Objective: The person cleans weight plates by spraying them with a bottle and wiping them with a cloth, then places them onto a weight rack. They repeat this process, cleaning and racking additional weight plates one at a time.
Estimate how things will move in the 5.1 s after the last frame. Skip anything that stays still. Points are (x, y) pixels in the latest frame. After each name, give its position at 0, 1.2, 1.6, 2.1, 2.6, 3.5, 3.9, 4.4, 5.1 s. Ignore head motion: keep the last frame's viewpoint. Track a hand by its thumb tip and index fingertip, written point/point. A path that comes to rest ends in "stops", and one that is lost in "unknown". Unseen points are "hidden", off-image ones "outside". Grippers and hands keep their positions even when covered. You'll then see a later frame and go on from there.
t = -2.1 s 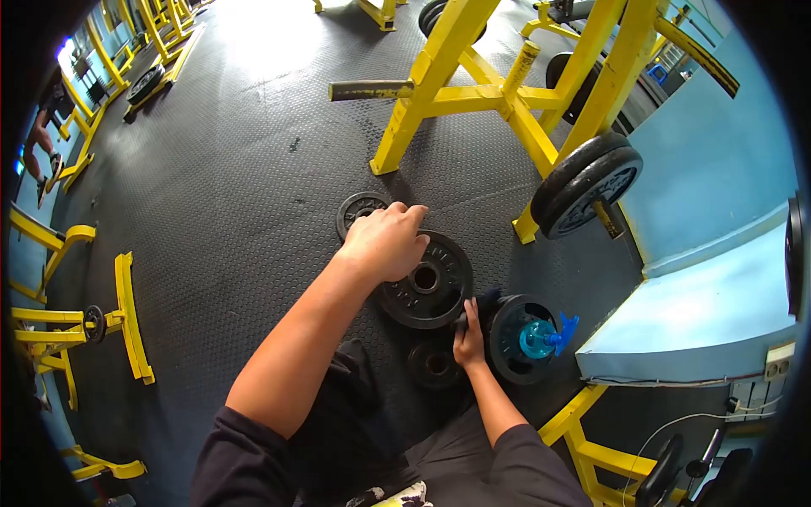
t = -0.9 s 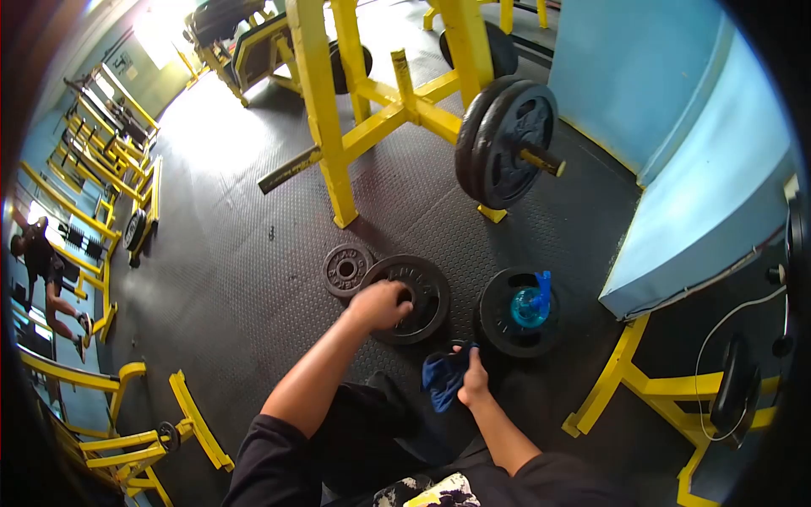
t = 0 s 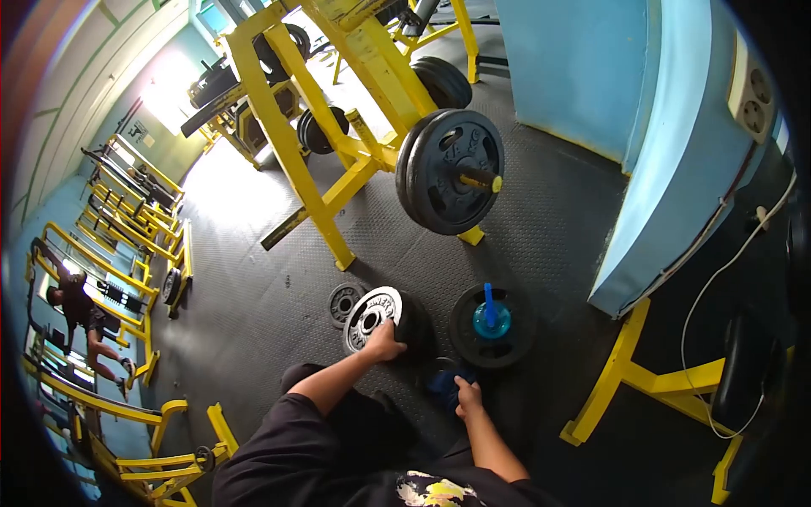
black weight plate with grip slots: (376, 322) (332, 324) (342, 317) (349, 321) (343, 314) (271, 322) (132, 285) (111, 203) (154, 144)
blue and grey cloth: (449, 384) (337, 286) (380, 334) (360, 284) (382, 331) (310, 303) (310, 303) hidden hidden
left hand: (404, 348)/(390, 329) (301, 297)/(338, 308) (318, 289)/(337, 294) (334, 287)/(347, 297) (342, 297)/(344, 298) (272, 313)/(272, 313) (88, 257)/(99, 257) (94, 215)/(104, 222) (137, 153)/(149, 160)
right hand: (455, 377)/(458, 370) (331, 294)/(338, 281) (367, 339)/(375, 346) (348, 290)/(343, 291) (387, 352)/(386, 325) (340, 362)/(350, 368) (178, 255)/(175, 288) (116, 180)/(123, 178) (154, 135)/(162, 130)

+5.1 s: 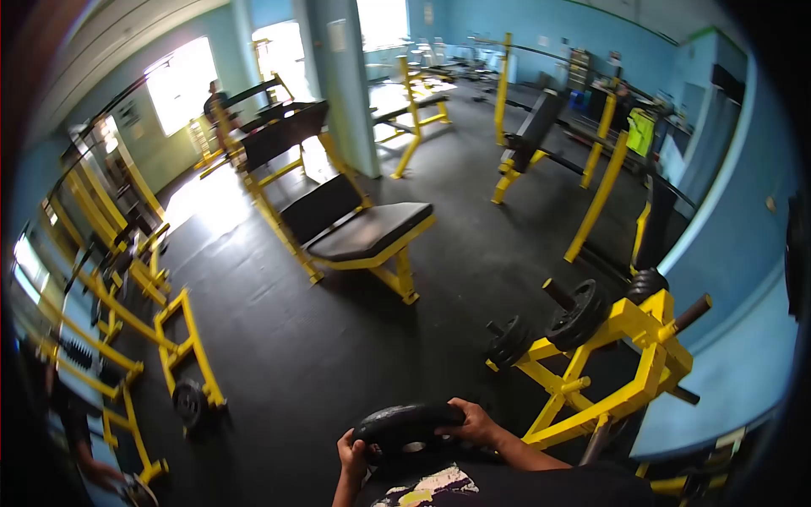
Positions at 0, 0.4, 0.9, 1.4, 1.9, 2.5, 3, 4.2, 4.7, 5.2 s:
black weight plate with grip slots: (408, 432) (454, 349) (519, 297) (540, 285) (555, 290) (579, 299) (572, 305) stops
left hand: (358, 445)/(369, 439) (422, 322)/(423, 327) (505, 248)/(502, 262) (553, 247)/(541, 264) (578, 268)/(564, 274) (589, 281)/(593, 286) (576, 270)/(579, 270) outside outside outside
right hand: (438, 434)/(441, 417) (475, 366)/(489, 360) (531, 310)/(546, 315) (532, 295)/(545, 314) (539, 295)/(547, 315) (571, 303)/(576, 330) (535, 350)/(528, 353) outside outside outside

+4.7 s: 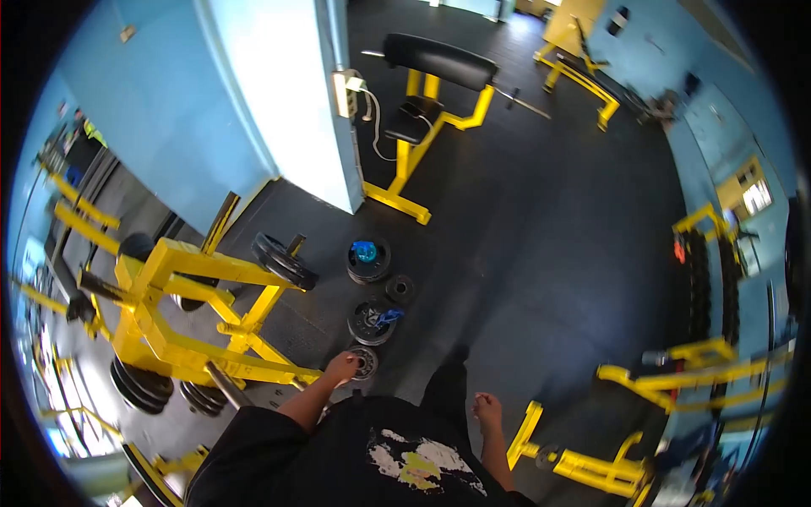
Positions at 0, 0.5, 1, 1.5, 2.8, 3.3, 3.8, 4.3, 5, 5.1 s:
blue and grey cloth: (387, 317) (387, 317) (387, 317) (387, 317) (387, 317) (382, 319) (376, 267) (370, 245) (365, 212) (365, 211)
blue spray bottle: (365, 252) (365, 252) (365, 252) (365, 252) (396, 292) (410, 312) (408, 299) (405, 295) (389, 275) (380, 266)
left hand: (357, 360)/(356, 359) (392, 367)/(387, 369) (389, 321)/(388, 324) (406, 283)/(397, 290) (398, 287)/(381, 294) (404, 313)/(398, 321) (399, 303)/(395, 310) (394, 300)/(393, 305) (384, 274)/(375, 276) (376, 265)/(366, 267)
right hand: (476, 394)/(475, 395) (505, 279)/(504, 282) (456, 238)/(454, 240) (409, 215)/(409, 216) (394, 294)/(382, 291) (397, 318)/(373, 317) (367, 267)/(359, 267) (357, 240)/(352, 238) (363, 195)/(358, 199) (360, 196)/(356, 199)

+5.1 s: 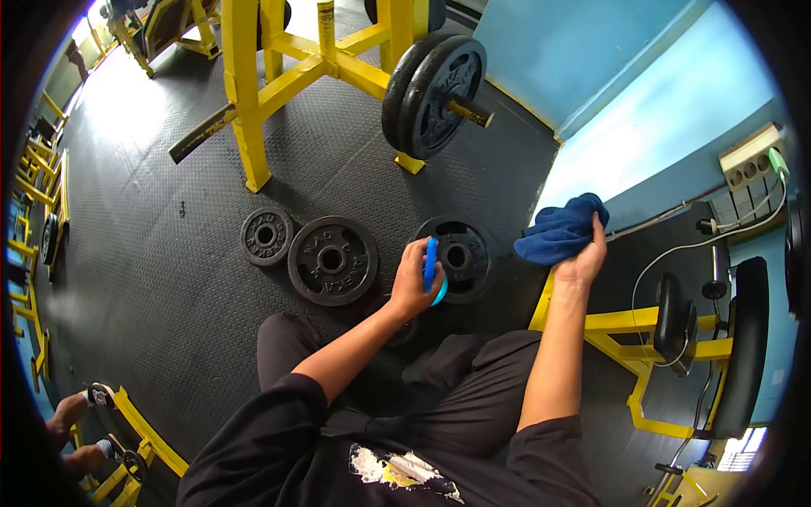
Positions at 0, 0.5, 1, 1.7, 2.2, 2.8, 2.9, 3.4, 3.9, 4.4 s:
blue and grey cloth: (560, 232) (559, 222) (547, 202) (450, 242) (347, 242) (325, 233) (323, 234) (344, 272) (316, 279) (333, 230)
blue spray bottle: (433, 278) (452, 252) (476, 247) (472, 248) stops
left hand: (436, 266)/(431, 242) (460, 251)/(453, 221) (484, 254)/(482, 218) (329, 288)/(297, 266) (296, 285)/(286, 279) (284, 280)/(292, 279) (282, 279)/(292, 279) (288, 284)/(298, 282) (275, 288)/(297, 286) (269, 280)/(278, 276)
right hand: (598, 215)/(590, 205) (600, 211)/(591, 196) (592, 190)/(579, 174) (497, 195)/(462, 192) (347, 258)/(351, 259) (297, 257)/(313, 225) (296, 265)/(305, 233) (351, 314)/(346, 287) (311, 316)/(294, 295) (311, 248)/(318, 219)

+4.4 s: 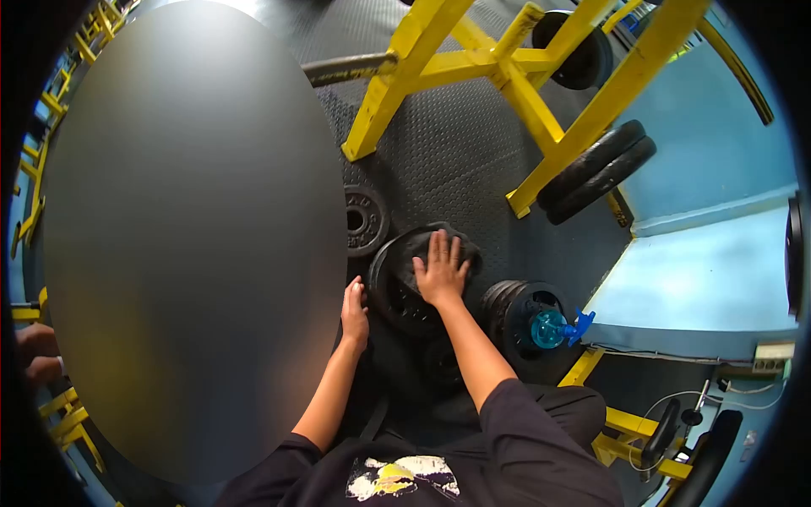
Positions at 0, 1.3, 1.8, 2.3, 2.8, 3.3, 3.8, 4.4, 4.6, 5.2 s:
black weight plate with grip slots: (418, 281) (418, 281) (418, 281) (435, 292) (470, 322) (426, 313) (416, 319) (420, 315) (411, 315) (417, 336)
blue and grey cloth: (444, 256) (419, 301) (483, 325) (555, 305) (569, 281) (424, 324) (413, 272) (415, 271) (410, 295) (451, 319)
left hand: (355, 285)/(359, 278) (351, 284)/(352, 277) (390, 328)/(394, 318) (415, 356)/(418, 332) (479, 342)/(451, 350) (398, 304)/(423, 318) (380, 310)/(399, 327) (393, 307)/(408, 316) (372, 316)/(394, 311) (360, 332)/(392, 342)
right hand: (412, 265)/(432, 236) (431, 337)/(416, 317) (536, 328)/(523, 329) (618, 328)/(611, 324) (631, 310)/(630, 304) (402, 388)/(410, 351) (418, 303)/(422, 288) (406, 291)/(421, 263) (400, 335)/(410, 299) (474, 320)/(463, 315)

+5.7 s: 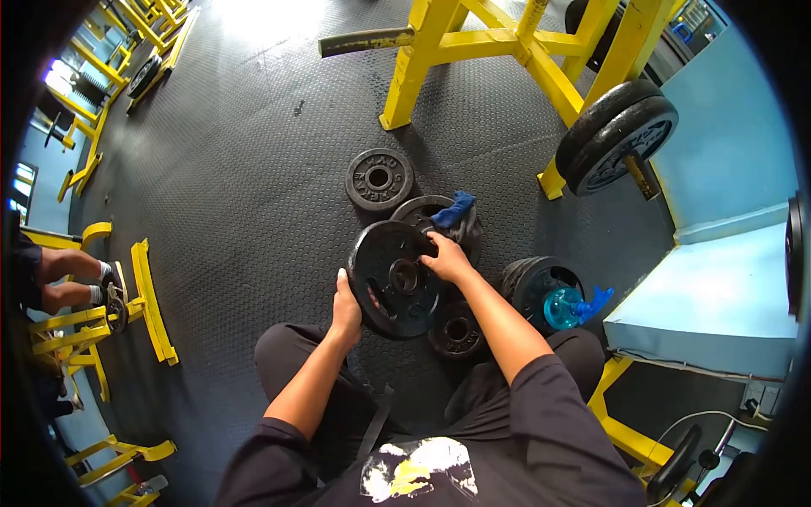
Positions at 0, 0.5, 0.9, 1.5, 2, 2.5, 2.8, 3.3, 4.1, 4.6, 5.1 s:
black weight plate with grip slots: (398, 278) (395, 305) outside hidden hidden hidden hidden hidden hidden hidden hidden
left hand: (341, 269)/(368, 288) (344, 297)/(371, 308) (283, 444)/(326, 458) unknown
right hand: (420, 259)/(428, 234) (418, 273)/(430, 256) (442, 422)/(453, 394) unknown

